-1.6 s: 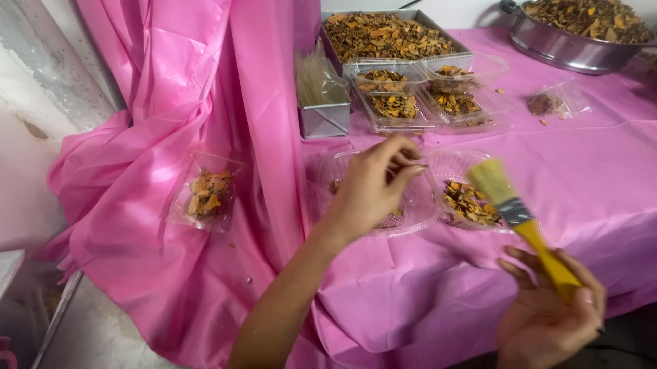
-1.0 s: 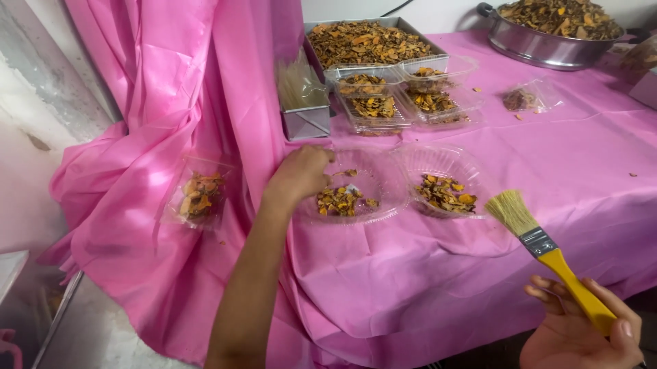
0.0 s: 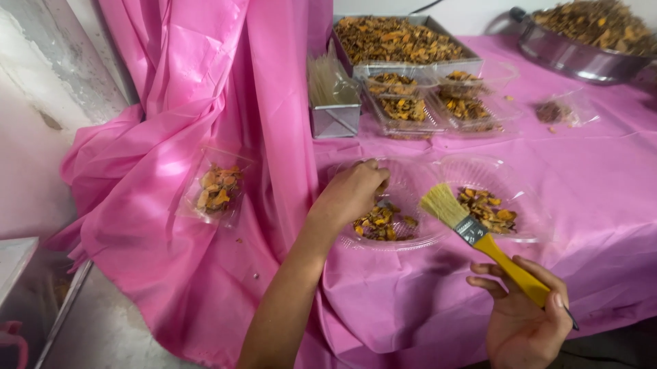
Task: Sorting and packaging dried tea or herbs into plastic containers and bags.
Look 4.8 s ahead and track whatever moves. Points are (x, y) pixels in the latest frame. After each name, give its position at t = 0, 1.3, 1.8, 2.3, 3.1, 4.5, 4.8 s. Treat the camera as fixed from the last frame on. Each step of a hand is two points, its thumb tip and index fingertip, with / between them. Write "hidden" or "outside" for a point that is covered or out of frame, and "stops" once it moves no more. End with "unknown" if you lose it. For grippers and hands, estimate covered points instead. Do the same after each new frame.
yellow-handled paintbrush: (486, 244) (478, 237) (486, 242) (500, 277) (582, 281) (477, 230) (487, 229)
dried herb piece: (382, 184) (420, 169) (433, 175) (442, 200) hidden hidden hidden
left hand: (357, 193)/(373, 195) (420, 176)/(435, 160) (425, 184)/(434, 168) (437, 203)/(448, 189) (359, 235)/(376, 208) (407, 180)/(410, 169) (404, 179)/(404, 167)
right hand: (555, 297)/(523, 262) (544, 296)/(506, 260) (560, 288)/(517, 260) (589, 312)/(532, 287) (656, 338)/(615, 303) (554, 272)/(507, 245) (566, 269)/(517, 244)

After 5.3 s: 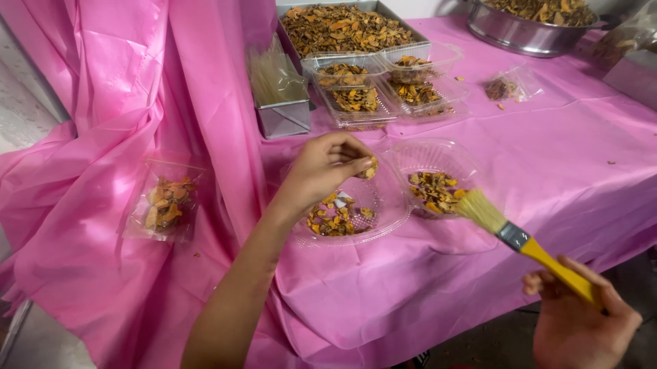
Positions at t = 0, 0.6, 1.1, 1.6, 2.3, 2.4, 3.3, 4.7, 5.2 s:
yellow-handled paintbrush: (530, 247) (547, 273) (528, 273) (522, 277) (475, 247) (456, 228) (424, 211) (537, 246) (520, 251)
pinch of dried herb pieces: hidden hidden hidden (355, 225) (344, 171) (350, 165) (348, 169) hidden hidden
left hand: (373, 167)/(370, 156) (331, 218)/(342, 184) (325, 219)/(347, 227) (339, 235)/(368, 238) (353, 188)/(355, 173) (357, 177)/(358, 156) (344, 183)/(352, 165) (340, 240)/(384, 204) (350, 231)/(364, 236)
right hand: (606, 290)/(562, 261) (621, 313)/(579, 282) (600, 307)/(558, 280) (597, 311)/(554, 284) (557, 275)/(508, 252) (531, 253)/(490, 232) (492, 234)/(452, 218) (606, 290)/(567, 263) (590, 290)/(550, 266)

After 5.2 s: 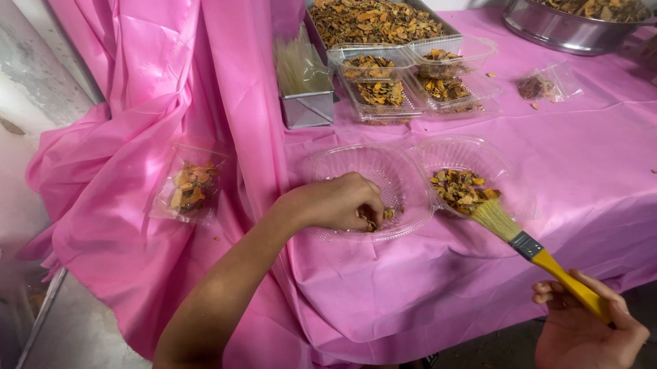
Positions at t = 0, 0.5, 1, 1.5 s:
yellow-handled paintbrush: (541, 257) (433, 239) (599, 254) (624, 201)
pinch of dried herb pieces: (370, 217) (379, 179) (471, 162) hidden
left hand: (364, 225)/(378, 231) (379, 187)/(384, 176) (469, 170)/(476, 162) (421, 162)/(432, 157)
right hand: (616, 303)/(574, 275) (503, 261)/(464, 244) outside/(636, 276) (642, 231)/(643, 219)

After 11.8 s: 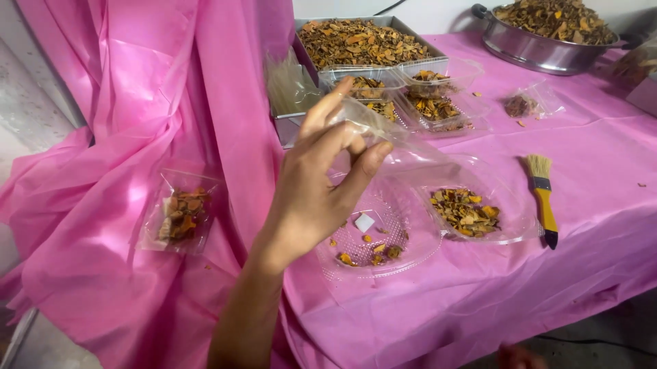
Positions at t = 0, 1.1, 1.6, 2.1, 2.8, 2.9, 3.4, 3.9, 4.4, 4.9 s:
empty clear zip bag: (395, 141) (475, 181) (467, 194) (457, 210) (427, 209) (430, 208) (412, 203) (424, 211) (413, 167) (409, 184)
left hand: (385, 153)/(359, 175) (431, 214)/(414, 218) (423, 216)/(408, 226) (426, 230)/(394, 237) (414, 201)/(375, 207) (423, 213)/(384, 211) (426, 241)/(394, 122) (447, 259)/(395, 122) (430, 205)/(400, 130) (401, 212)/(413, 151)

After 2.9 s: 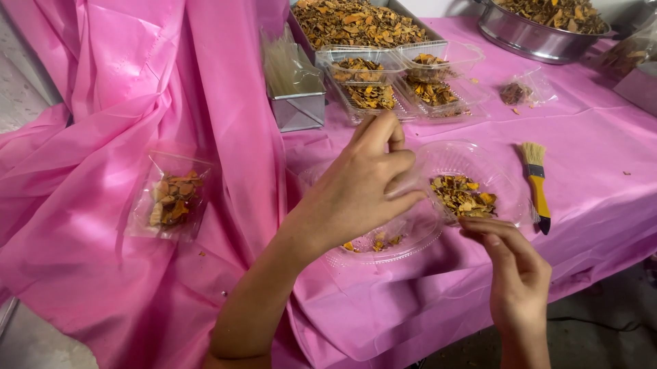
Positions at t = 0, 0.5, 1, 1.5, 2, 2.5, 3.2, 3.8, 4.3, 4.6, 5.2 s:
empty clear zip bag: (433, 193) (415, 187) (428, 195) (418, 150) (412, 168) (414, 163) (425, 163) (429, 160) (422, 157) (417, 155) (421, 161)
handful of dried orange herb pieces: hidden hidden hidden hidden hidden (461, 192) (469, 148) (466, 143) (459, 146) (444, 146) (400, 179)
left hand: (428, 197)/(389, 195) (428, 226)/(404, 103) (450, 243)/(405, 103) (435, 189)/(406, 112) (403, 197)/(416, 135) (410, 193)/(415, 141) (429, 195)/(423, 132) (437, 192)/(430, 129) (434, 187)/(424, 129) (429, 182)/(421, 127) (436, 191)/(423, 129)
right hand: (488, 238)/(467, 225) (429, 244)/(426, 215) (418, 253)/(417, 219) (489, 208)/(471, 183) (469, 215)/(450, 174) (464, 207)/(447, 193) (471, 149)/(453, 139) (463, 144)/(449, 129) (449, 133)/(445, 133) (441, 110)/(438, 120) (501, 121)/(478, 123)

